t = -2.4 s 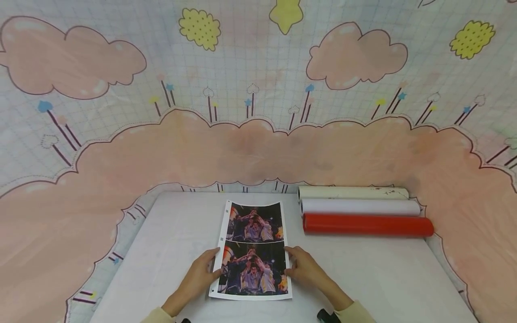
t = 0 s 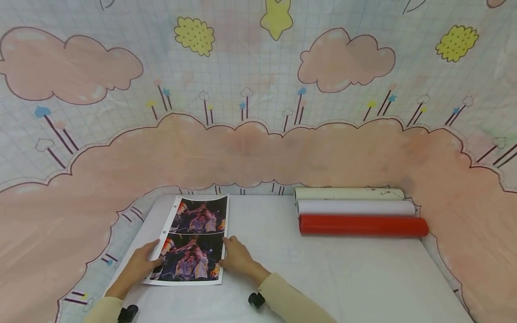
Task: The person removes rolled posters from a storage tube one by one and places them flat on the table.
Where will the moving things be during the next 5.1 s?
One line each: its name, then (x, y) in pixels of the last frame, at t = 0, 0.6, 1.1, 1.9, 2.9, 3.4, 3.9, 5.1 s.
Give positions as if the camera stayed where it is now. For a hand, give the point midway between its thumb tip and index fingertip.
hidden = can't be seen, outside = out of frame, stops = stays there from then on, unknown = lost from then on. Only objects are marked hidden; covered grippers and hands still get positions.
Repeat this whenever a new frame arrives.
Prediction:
left hand: (156, 250) (152, 247) (150, 243) (196, 234) (238, 226) (257, 215) (271, 212) (293, 209)
right hand: (216, 250) (210, 250) (213, 248) (253, 248) (300, 237) (316, 225) (323, 214) (322, 211)

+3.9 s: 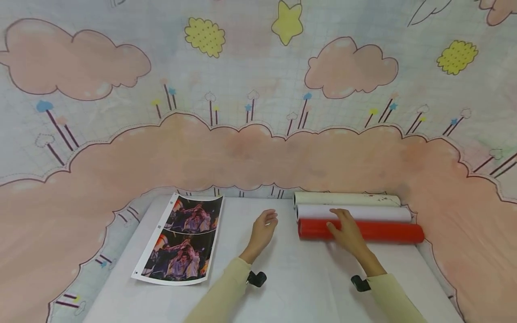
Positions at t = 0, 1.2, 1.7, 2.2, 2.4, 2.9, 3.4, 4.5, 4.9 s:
white storage tube: (355, 214) (355, 214) (356, 213) (357, 212) (358, 212) (356, 209) (358, 208) (350, 233) (343, 243)
left hand: (272, 214) (293, 212) (294, 212) (301, 211) (303, 209) (302, 201) (295, 199) (274, 227) (267, 238)
right hand: (324, 216) (322, 213) (322, 213) (324, 212) (324, 211) (327, 206) (335, 205) (321, 232) (315, 242)

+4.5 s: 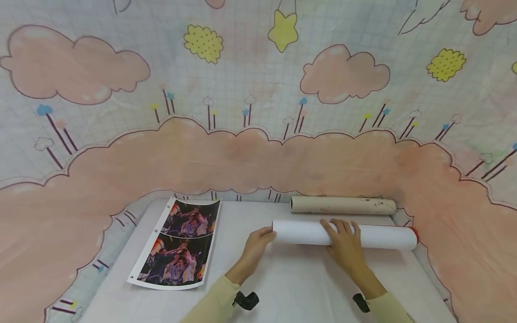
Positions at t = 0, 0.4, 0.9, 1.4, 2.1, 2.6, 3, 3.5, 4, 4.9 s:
poster with white-jersey team photos: hidden hidden hidden hidden (259, 244) (253, 247) (249, 247) (244, 246) (240, 246) (234, 245)
white storage tube: (346, 235) (339, 245) (334, 252) (336, 252) (336, 255) (335, 257) (338, 258) (339, 258) (341, 257) (348, 256)
left hand: (271, 230) (265, 241) (261, 241) (261, 242) (256, 243) (246, 244) (235, 244) (221, 242) (209, 241) (184, 239)
right hand: (318, 234) (311, 245) (306, 250) (307, 250) (307, 253) (307, 255) (309, 256) (310, 255) (313, 254) (319, 254)

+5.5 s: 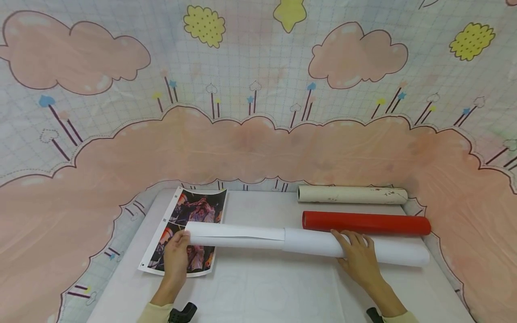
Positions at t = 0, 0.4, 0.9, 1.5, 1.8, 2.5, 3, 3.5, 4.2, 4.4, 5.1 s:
poster with white-jersey team photos: (238, 236) (233, 235) (223, 229) (224, 230) (224, 228) (225, 227) (222, 226) (224, 227) (242, 223) (254, 225) (271, 238)
white storage tube: (359, 247) (361, 247) (368, 252) (372, 253) (375, 248) (373, 235) (368, 225) stops
red storage tube: (367, 223) (367, 223) (367, 223) (367, 223) (367, 223) (364, 216) (361, 207) stops
left hand: (185, 230) (178, 231) (163, 232) (165, 233) (164, 232) (164, 232) (161, 232) (162, 233) (179, 223) (196, 216) (220, 216)
right hand: (329, 245) (332, 245) (339, 249) (344, 250) (347, 245) (348, 233) (345, 223) (346, 220) (339, 213) (329, 213) (291, 239)

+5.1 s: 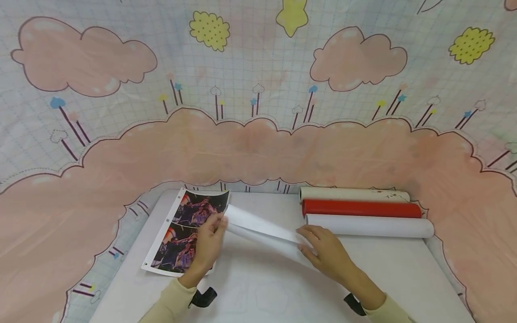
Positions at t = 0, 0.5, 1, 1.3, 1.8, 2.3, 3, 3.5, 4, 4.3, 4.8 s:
poster with white-jersey team photos: (273, 239) (275, 242) (282, 246) (278, 245) (276, 243) (269, 235) (271, 230) (270, 233) (274, 236) (276, 235) (280, 230)
left hand: (223, 216) (227, 218) (228, 219) (227, 219) (228, 211) (230, 219) (233, 229) (235, 232) (236, 230) (235, 229) (244, 229)
right hand: (292, 240) (296, 239) (305, 236) (305, 236) (306, 235) (300, 231) (303, 232) (297, 238) (298, 232) (304, 231) (303, 228)

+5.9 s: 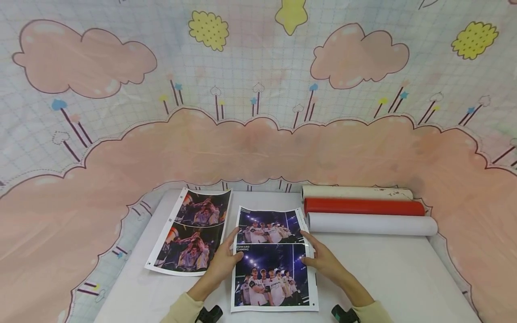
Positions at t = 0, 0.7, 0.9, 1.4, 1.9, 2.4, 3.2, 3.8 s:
poster with white-jersey team photos: (271, 247) (271, 247) (271, 246) (270, 248) (270, 247) (267, 242) (260, 232) (259, 232)
left hand: (236, 240) (253, 259) (261, 276) (258, 285) (258, 289) (259, 280) (250, 263) (250, 261)
right hand: (295, 244) (291, 240) (291, 239) (288, 260) (277, 290) (273, 281) (265, 266) (263, 264)

